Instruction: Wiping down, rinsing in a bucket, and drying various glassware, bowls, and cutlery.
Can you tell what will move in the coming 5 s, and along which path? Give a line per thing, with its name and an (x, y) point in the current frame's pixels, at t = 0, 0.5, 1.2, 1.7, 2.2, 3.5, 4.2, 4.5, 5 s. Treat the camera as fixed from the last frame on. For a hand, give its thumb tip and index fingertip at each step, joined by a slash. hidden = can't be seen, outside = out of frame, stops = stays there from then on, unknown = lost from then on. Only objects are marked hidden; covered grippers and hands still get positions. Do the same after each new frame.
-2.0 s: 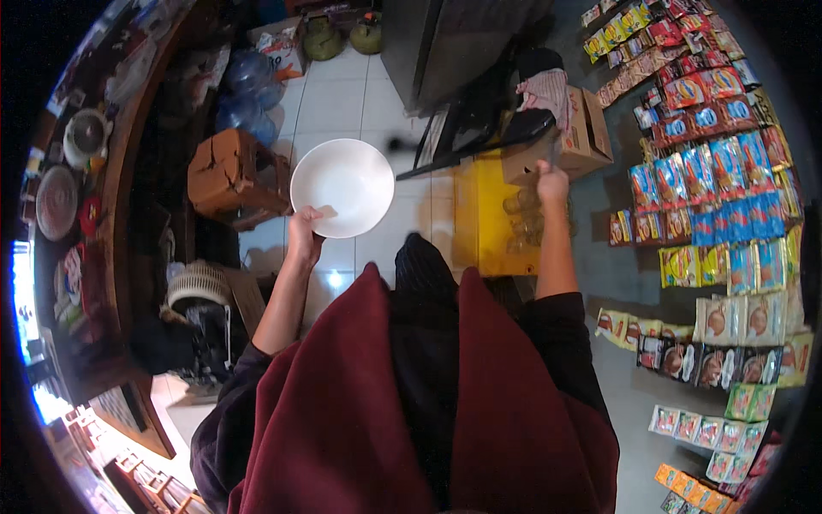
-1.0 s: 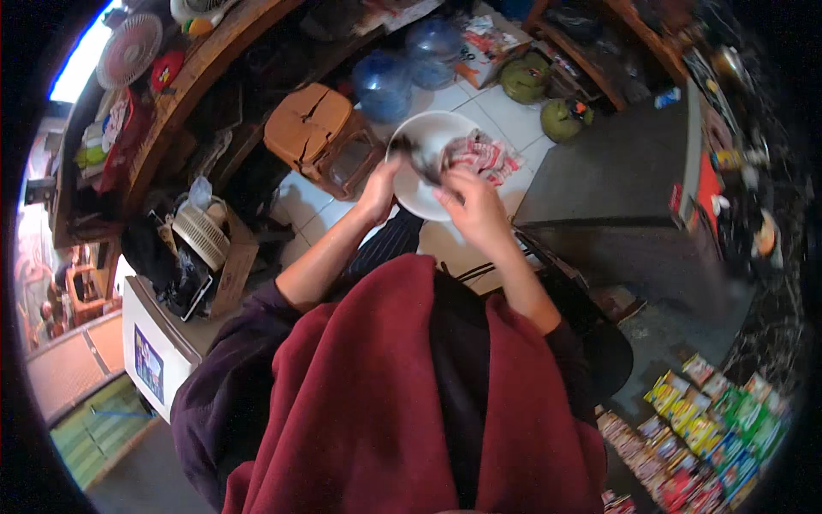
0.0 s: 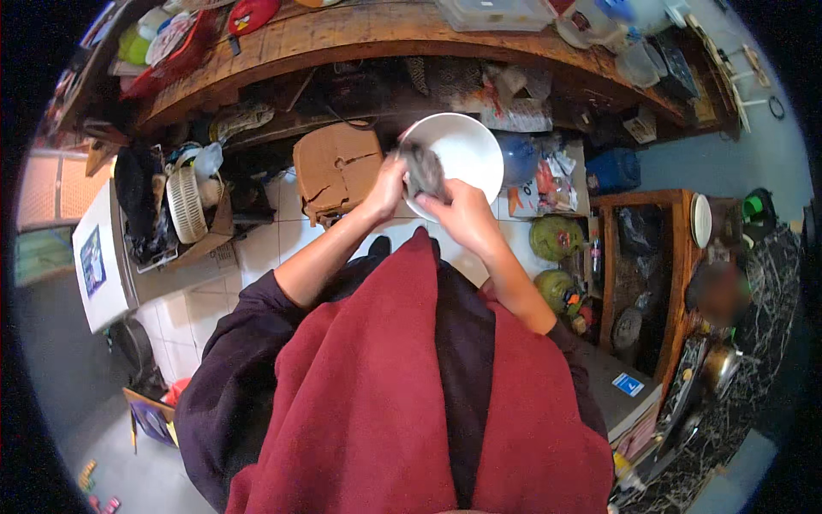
white ceramic bowl: (452, 164) (456, 158) (466, 129) (472, 126) (402, 98) (151, 70) hidden hidden hidden
red-striped dish cloth: (423, 172) (446, 130) (448, 149) (552, 127) (411, 127) (249, 92) (258, 92) (273, 88) (302, 69)
metal spoon: (425, 205) (451, 119) (450, 175) (579, 130) (386, 165) (278, 86) (286, 77) (304, 72) (333, 64)
left hand: (412, 145)/(428, 143) (410, 128)/(424, 123) (411, 100)/(436, 117) (415, 94)/(452, 100) (357, 104)/(396, 100) (163, 93)/(159, 84) (171, 2)/(169, 1) outside (149, 20)/(156, 10)
right hand: (426, 189)/(433, 183) (467, 151)/(464, 140) (456, 188)/(467, 156) (554, 116)/(540, 111) (415, 140)/(398, 125) (261, 87)/(260, 102) (268, 93)/(273, 98) (282, 90)/(291, 93) (312, 72)/(316, 74)

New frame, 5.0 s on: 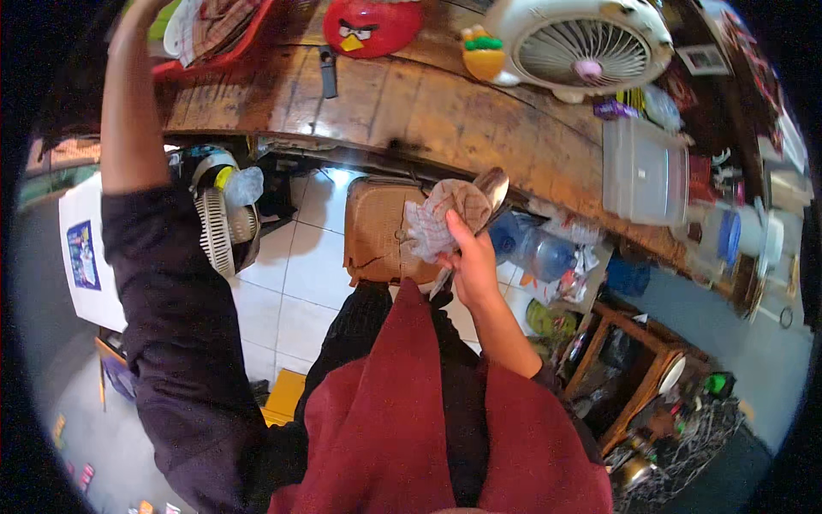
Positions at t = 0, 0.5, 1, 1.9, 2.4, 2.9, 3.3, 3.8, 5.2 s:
red-striped dish cloth: (446, 217) (527, 269) (555, 357) (585, 370) (580, 373) (595, 372) (597, 355) (600, 338) (658, 286)
metal spoon: (479, 212) (546, 271) (554, 341) (576, 364) (573, 363) (582, 363) (611, 341) (623, 314) hidden
metal fork: hidden (550, 272) (547, 340) hidden hidden (568, 352) (579, 329) (652, 282) hidden
metal spoon: hidden hidden hidden hidden hidden (571, 347) (573, 323) (658, 269) (658, 263)
left hand: outside (508, 320)/(516, 306) (542, 358)/(542, 357) (562, 388)/(564, 376) (562, 386)/(560, 380) (561, 370)/(558, 366) (567, 348)/(564, 347) (637, 304)/(638, 297) (645, 285)/(640, 292)
right hand: (451, 214)/(447, 199) (510, 304)/(549, 275) (537, 367)/(567, 348) (598, 369)/(602, 362) (578, 373)/(586, 362) (592, 372)/(595, 365) (585, 358)/(585, 355) (593, 340)/(595, 336) (667, 290)/(677, 264)

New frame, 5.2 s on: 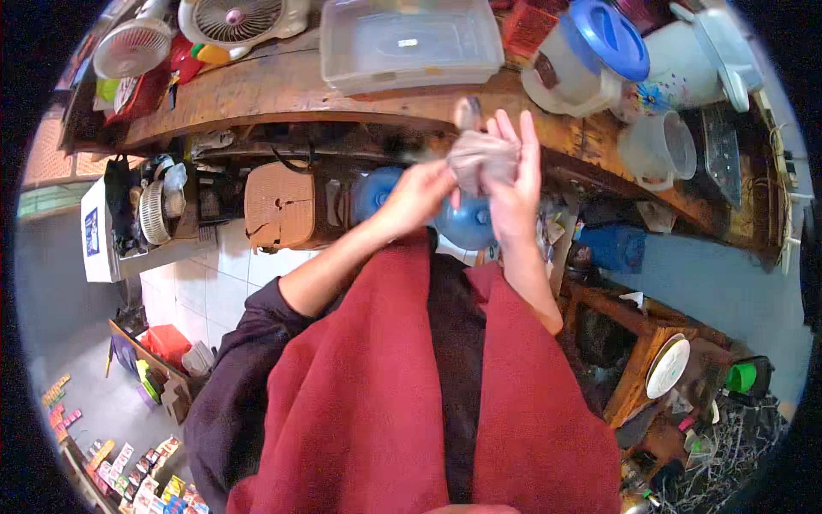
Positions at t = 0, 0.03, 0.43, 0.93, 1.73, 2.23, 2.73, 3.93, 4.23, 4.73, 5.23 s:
red-striped dish cloth: (482, 161) (473, 162) (490, 128) (409, 152) (432, 187) (460, 231) (474, 232) (480, 117) (486, 134) (458, 170) (485, 186)
metal fork: hidden hidden (410, 145) (434, 135) (441, 88) hidden hidden hidden hidden hidden hidden
metal spoon: (465, 126) (461, 127) (389, 128) (390, 133) hidden hidden hidden (424, 156) (438, 135) (484, 146) (486, 129)
left hand: (449, 164)/(460, 183) (447, 177)/(454, 194) (395, 168)/(402, 183) (380, 177)/(383, 197) (435, 18)/(440, 28) outside outside (411, 171)/(412, 192) (413, 170)/(416, 192) (428, 203)/(419, 211) (486, 100)/(493, 105)
right hand: (497, 160)/(522, 122) (479, 155)/(509, 116) (496, 123)/(510, 98) (399, 156)/(408, 129) (430, 180)/(423, 168) (462, 223)/(461, 210) (476, 227)/(477, 213) (497, 99)/(527, 85) (481, 137)/(485, 120) (447, 171)/(449, 153) (469, 185)/(465, 178)

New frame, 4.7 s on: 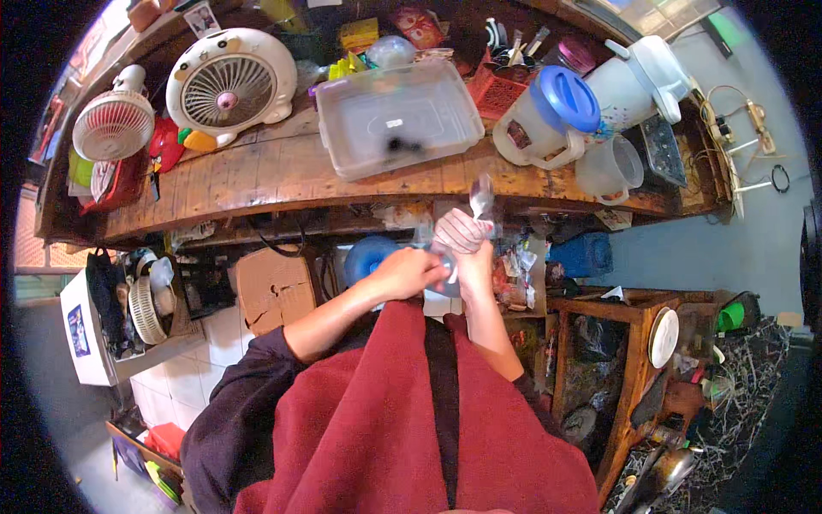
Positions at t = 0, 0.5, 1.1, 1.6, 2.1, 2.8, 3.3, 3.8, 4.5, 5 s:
red-striped dish cloth: (461, 233) (489, 242) (524, 259) (505, 228) (489, 301) outside outside outside outside outside
metal spoon: (478, 208) (482, 195) (528, 54) hidden hidden hidden hidden hidden hidden hidden
left hand: (442, 266)/(434, 275) (480, 171)/(483, 173) (526, 48)/(534, 44) (510, 109)/(510, 82) (485, 283)/(484, 277) outside outside outside outside outside
right hand: (452, 235)/(450, 220) (475, 244)/(472, 239) (510, 256)/(507, 247) (503, 229)/(506, 219) (482, 327)/(500, 328) outside outside outside outside outside

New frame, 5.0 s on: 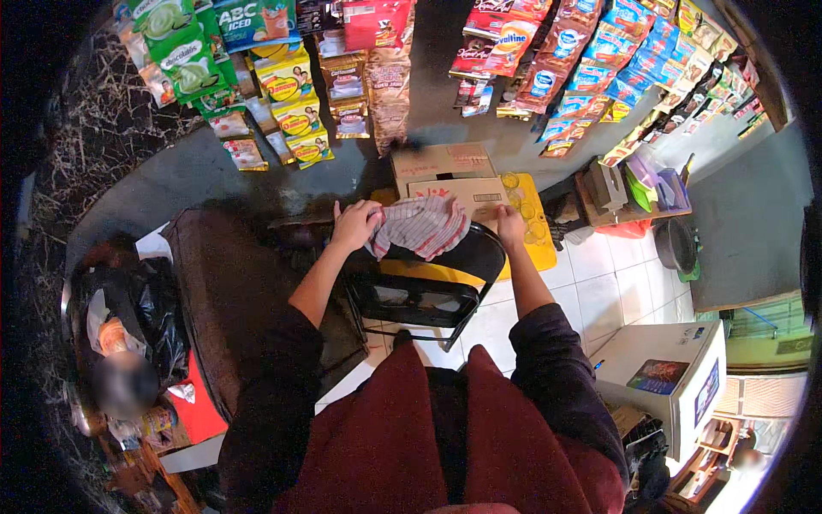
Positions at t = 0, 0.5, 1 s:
left hand: (379, 215)/(378, 206) (463, 269)/(464, 255) (625, 342)/(633, 336)
right hand: (498, 206)/(499, 209) (546, 299)/(558, 287) (655, 369)/(660, 365)

